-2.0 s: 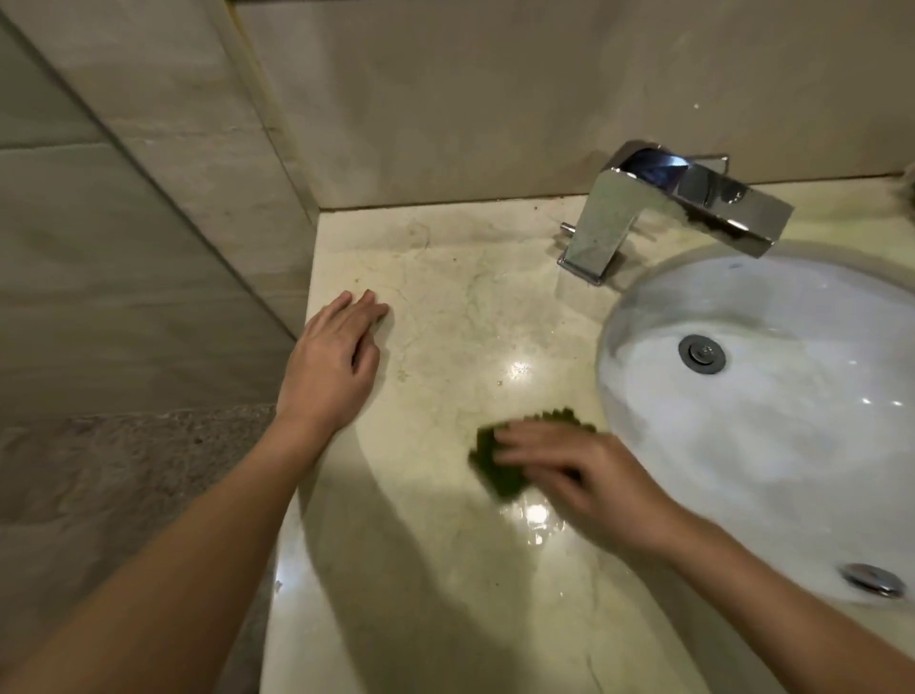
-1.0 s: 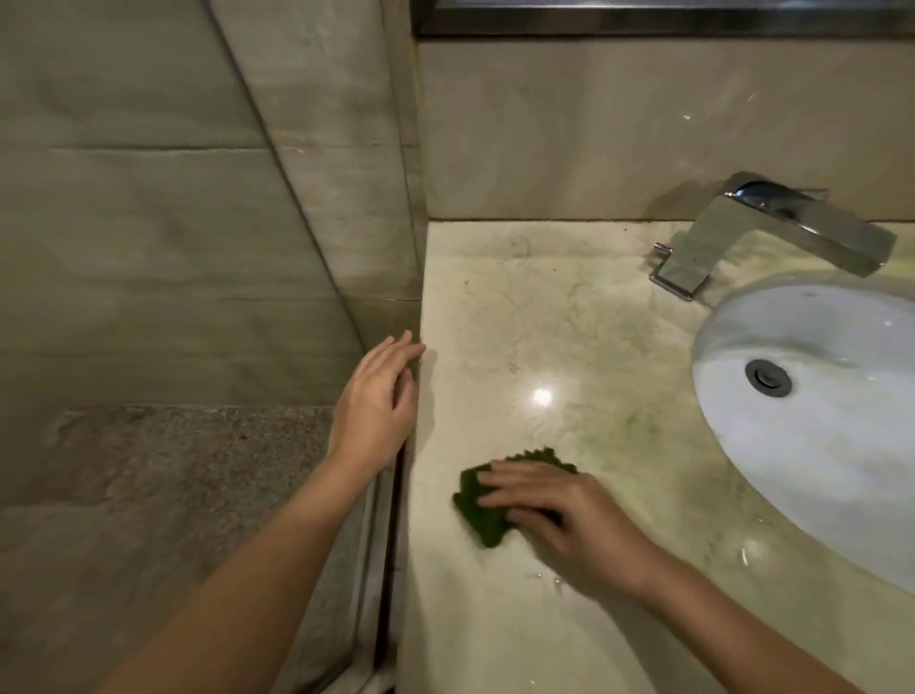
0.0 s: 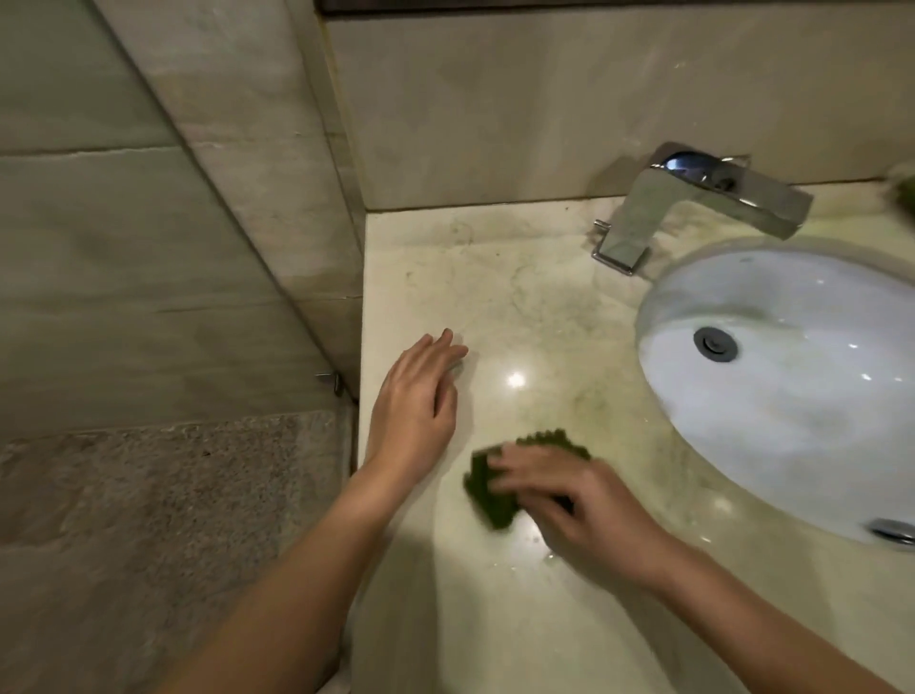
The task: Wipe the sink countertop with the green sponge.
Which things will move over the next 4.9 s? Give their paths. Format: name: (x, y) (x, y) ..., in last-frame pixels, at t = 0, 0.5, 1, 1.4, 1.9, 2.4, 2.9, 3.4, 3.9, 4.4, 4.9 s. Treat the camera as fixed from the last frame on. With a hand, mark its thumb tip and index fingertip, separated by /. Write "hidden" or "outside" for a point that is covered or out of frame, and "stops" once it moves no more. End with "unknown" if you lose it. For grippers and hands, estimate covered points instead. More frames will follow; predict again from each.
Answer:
dark green scouring sponge: (518, 475) (632, 476) (596, 398) (584, 458) (661, 547) (705, 491) (669, 585) (776, 621) (704, 561) (640, 654) (614, 518)
left hand: (446, 381)/(461, 350) (458, 381)/(467, 353) (458, 385)/(469, 352) (459, 387)/(469, 354) (460, 387)/(467, 355) (461, 393)/(468, 361) (562, 433)/(574, 390) (568, 432)/(577, 389) (572, 433)/(578, 392) (481, 435)/(493, 404) (485, 431)/(493, 404)
right hand: (514, 496)/(490, 478) (631, 488)/(605, 471) (589, 419)/(567, 396) (572, 483)/(554, 453) (644, 565)/(631, 528) (684, 504)/(682, 469) (643, 607)/(635, 562) (762, 635)/(760, 595) (684, 581)/(678, 542) (631, 683)/(602, 645) (611, 540)/(595, 503)

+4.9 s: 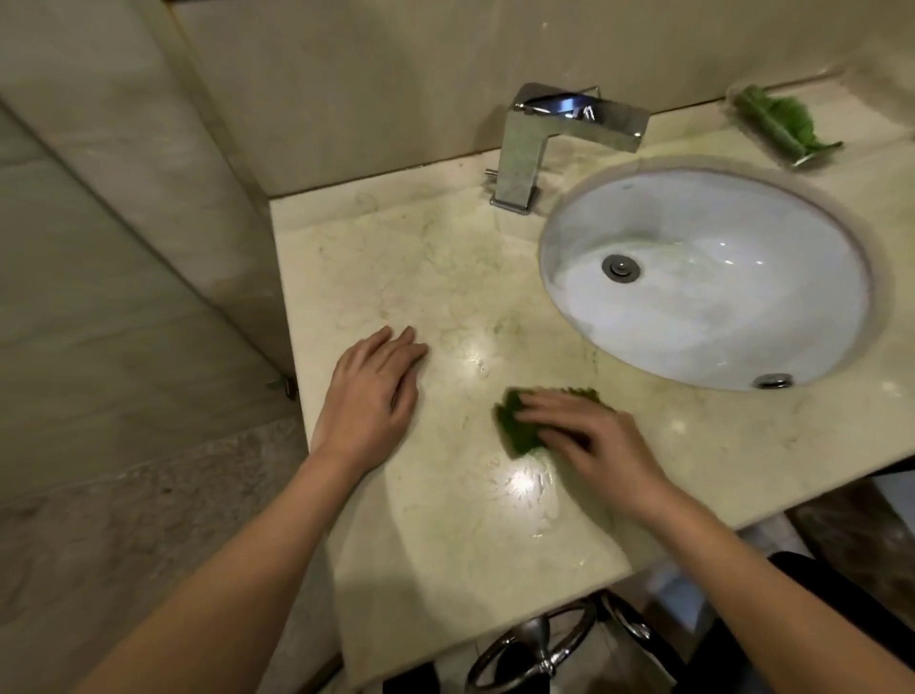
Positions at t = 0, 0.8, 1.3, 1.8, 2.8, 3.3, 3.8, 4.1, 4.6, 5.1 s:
dark green scouring sponge: (539, 418) (411, 448) (396, 513) (347, 494) (404, 546) (393, 556) (593, 471) (501, 531) (498, 412) (492, 461)
left hand: (415, 372)/(421, 350) (358, 372)/(378, 351) (274, 377)/(292, 357) (243, 368)/(259, 342) (377, 387)/(389, 365) (372, 391)/(384, 365) (402, 401)/(416, 370) stops
right hand: (541, 438)/(520, 408) (406, 471)/(382, 450) (390, 547)/(361, 530) (339, 523)/(310, 509) (394, 568)/(368, 545) (379, 578)/(356, 547) (581, 492)/(578, 450) (491, 558)/(474, 520) (489, 428)/(477, 396) (477, 479)/(457, 444)

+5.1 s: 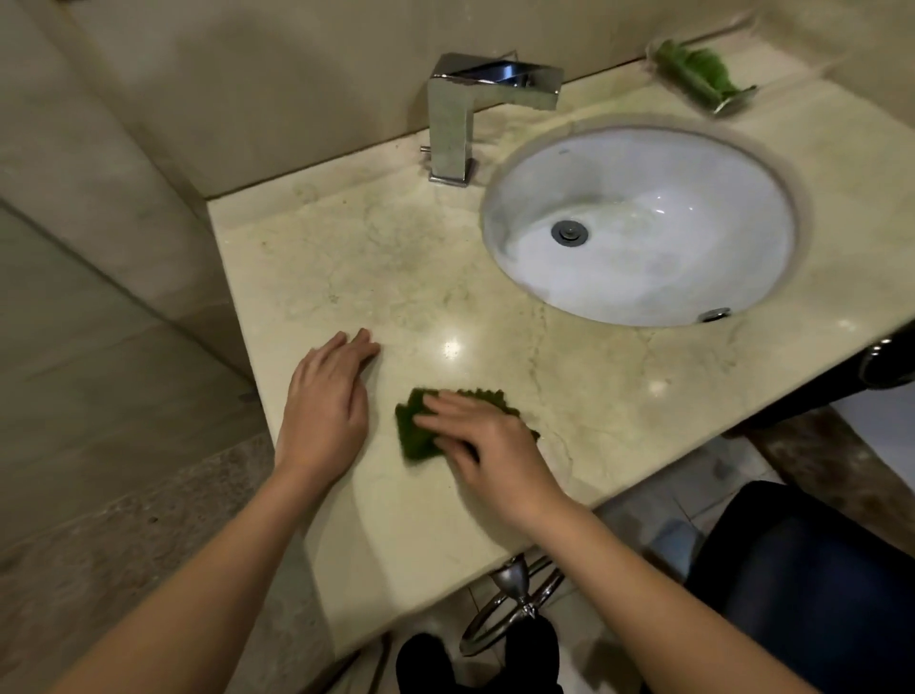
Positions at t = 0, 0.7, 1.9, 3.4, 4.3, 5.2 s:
dark green scouring sponge: (452, 421) (706, 352) (685, 345) (819, 263) (881, 270) outside
left hand: (358, 379)/(374, 345) (557, 321)/(550, 293) (558, 324)/(545, 307) (765, 272)/(753, 261) (827, 196)/(811, 183) (865, 173)/(877, 145)
right hand: (439, 440)/(416, 408) (692, 370)/(686, 338) (672, 365)/(663, 333) (804, 279)/(798, 252) (868, 283)/(862, 255) outside

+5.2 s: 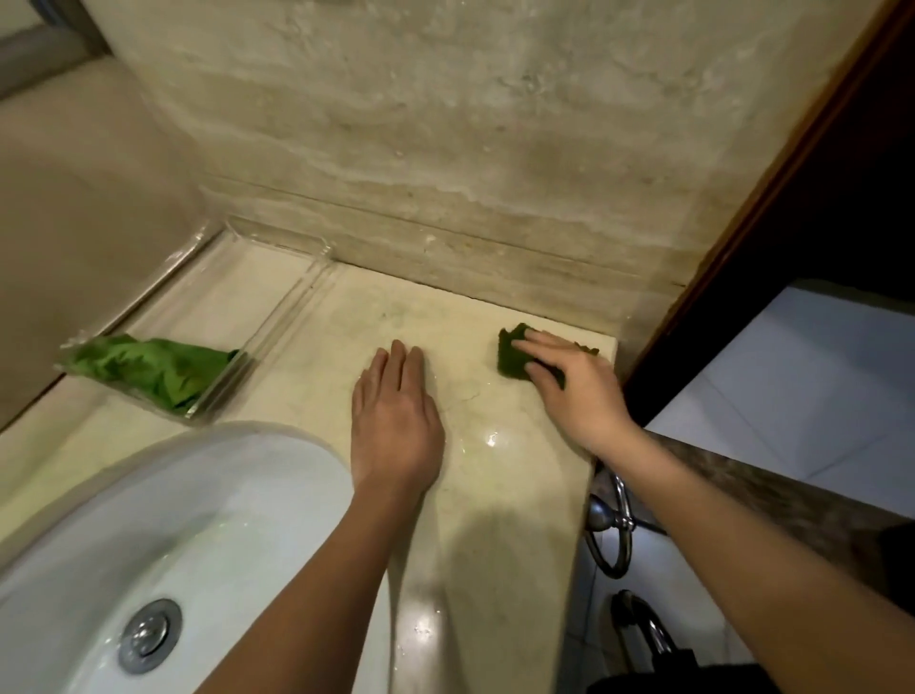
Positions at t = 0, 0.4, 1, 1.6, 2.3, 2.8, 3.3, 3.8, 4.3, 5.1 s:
dark green scouring sponge: (536, 355) (483, 346) (513, 340) (507, 340) (485, 334) (480, 325) (491, 348) (482, 449) (518, 392) (526, 344)
left hand: (417, 389)/(410, 343) (413, 390)/(409, 348) (364, 344)/(344, 316) (356, 338)/(321, 303) (357, 341)/(322, 309) stops
right hand: (525, 366)/(510, 337) (477, 356)/(460, 329) (499, 355)/(486, 323) (504, 362)/(481, 324) (480, 351)/(456, 320) (479, 339)/(457, 312) (487, 366)/(467, 339) (476, 471)/(447, 451) (521, 408)/(500, 378) (525, 359)/(507, 332)

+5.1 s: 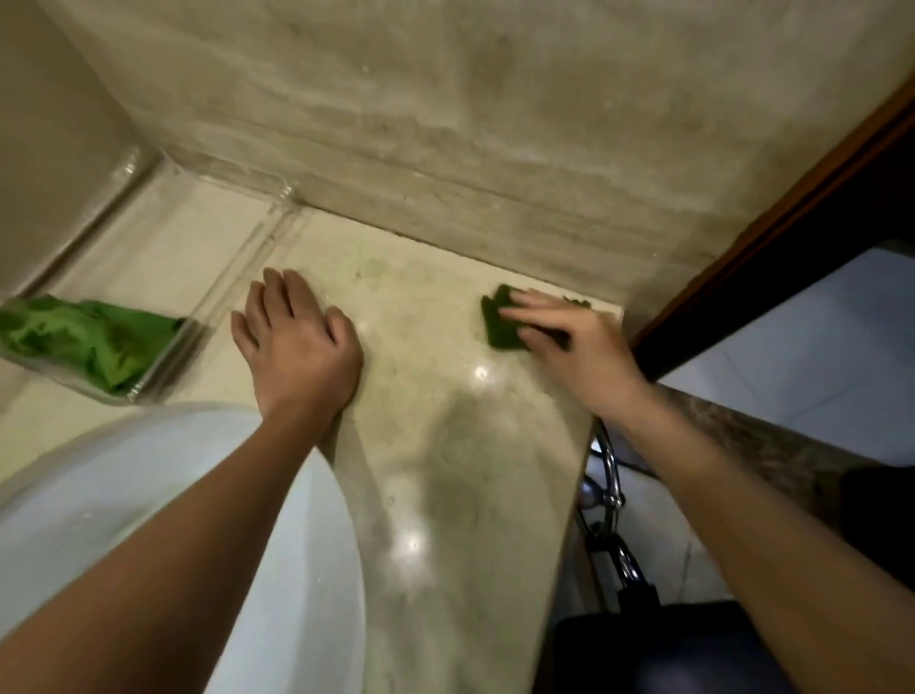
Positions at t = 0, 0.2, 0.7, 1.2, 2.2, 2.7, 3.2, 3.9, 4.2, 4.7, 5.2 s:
dark green scouring sponge: (525, 318) (499, 467) (507, 384) (418, 316) (322, 289) (279, 339) (364, 274) (398, 544) (406, 329) (473, 327) (441, 442)
left hand: (326, 313)/(285, 273) (327, 314)/(288, 276) (329, 312)/(286, 273) (274, 379)/(281, 338) (183, 441)/(206, 402) (162, 465)/(194, 458) (262, 360)/(250, 310) (280, 354)/(270, 314) (326, 357)/(320, 306) (326, 357)/(322, 307) (320, 381)/(319, 351)
right hand: (522, 335)/(504, 303) (497, 495)/(464, 475) (516, 395)/(488, 366) (419, 334)/(397, 306) (330, 302)/(307, 274) (290, 348)/(258, 324) (367, 286)/(345, 261) (404, 559)/(362, 559) (415, 337)/(388, 314) (480, 338)/(450, 310) (441, 453)/(409, 441)

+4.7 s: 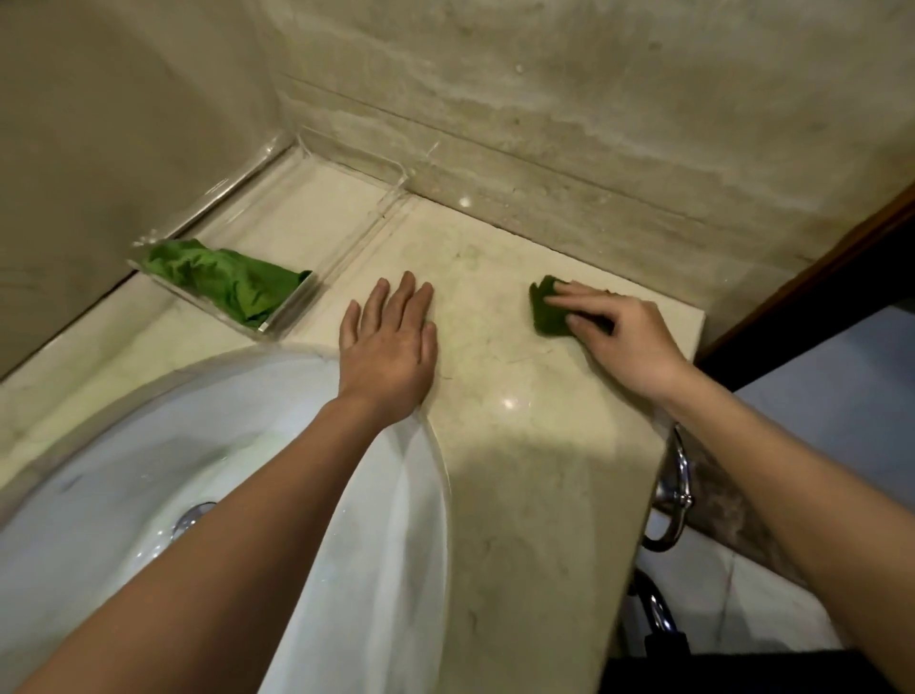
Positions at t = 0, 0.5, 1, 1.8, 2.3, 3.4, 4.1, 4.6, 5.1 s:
dark green scouring sponge: (563, 308) (530, 403) (366, 445) (76, 365) (70, 397) (113, 322) (42, 401) (44, 402) (97, 362)
left hand: (425, 318)/(424, 275) (420, 336)/(420, 312) (153, 558)/(154, 510) outside outside outside outside outside outside
right hand: (567, 320)/(545, 289) (528, 414)/(501, 397) (376, 457)/(339, 430) (67, 385)/(53, 360) (75, 413)/(43, 400) (134, 327)/(108, 314) (49, 420)/(20, 403) (60, 422)/(25, 401) (112, 368)/(76, 354)

